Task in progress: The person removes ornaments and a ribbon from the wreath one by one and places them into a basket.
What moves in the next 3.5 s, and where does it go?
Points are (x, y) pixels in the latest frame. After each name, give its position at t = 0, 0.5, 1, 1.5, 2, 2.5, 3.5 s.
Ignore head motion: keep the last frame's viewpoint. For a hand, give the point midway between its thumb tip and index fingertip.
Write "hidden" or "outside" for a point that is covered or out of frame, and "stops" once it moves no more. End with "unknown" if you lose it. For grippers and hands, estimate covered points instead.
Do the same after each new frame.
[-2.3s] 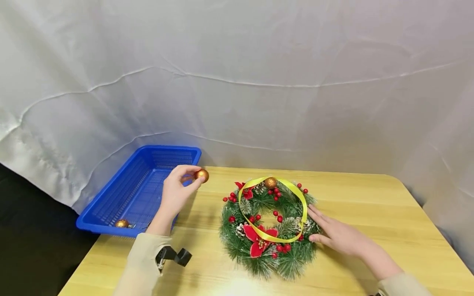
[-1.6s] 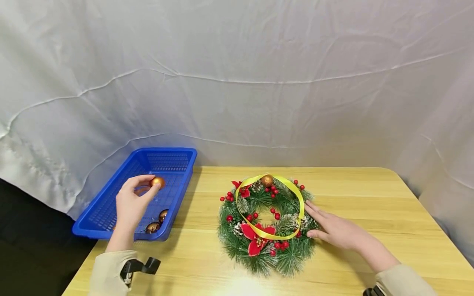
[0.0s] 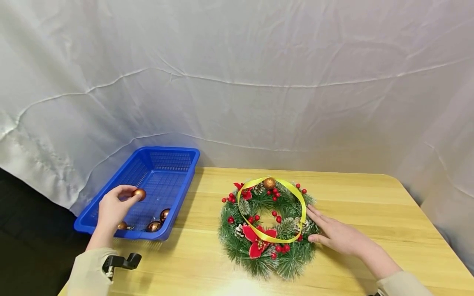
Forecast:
copper ball ornament: (139, 195) (142, 197) (147, 209) stops
left hand: (141, 191) (144, 194) (144, 194) (158, 180) (193, 171) (235, 175) unknown

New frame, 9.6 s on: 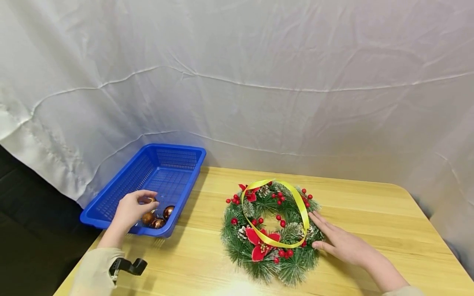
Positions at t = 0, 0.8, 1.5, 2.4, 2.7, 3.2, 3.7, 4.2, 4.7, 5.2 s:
yellow satin ribbon: (276, 214) (276, 214) (276, 214) (276, 214) (274, 214) (272, 213) (270, 214) (270, 213) (266, 210) (257, 197)
left hand: (160, 199) (215, 188) (250, 201) (249, 204) (249, 203) (251, 202) (249, 206) (247, 205) (250, 198) (237, 184)

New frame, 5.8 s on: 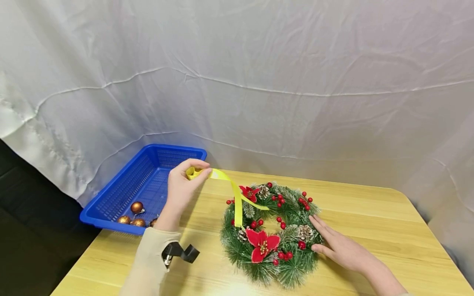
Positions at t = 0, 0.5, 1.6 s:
yellow satin ribbon: (230, 187) (190, 177) hidden
left hand: (210, 168) (172, 161) unknown

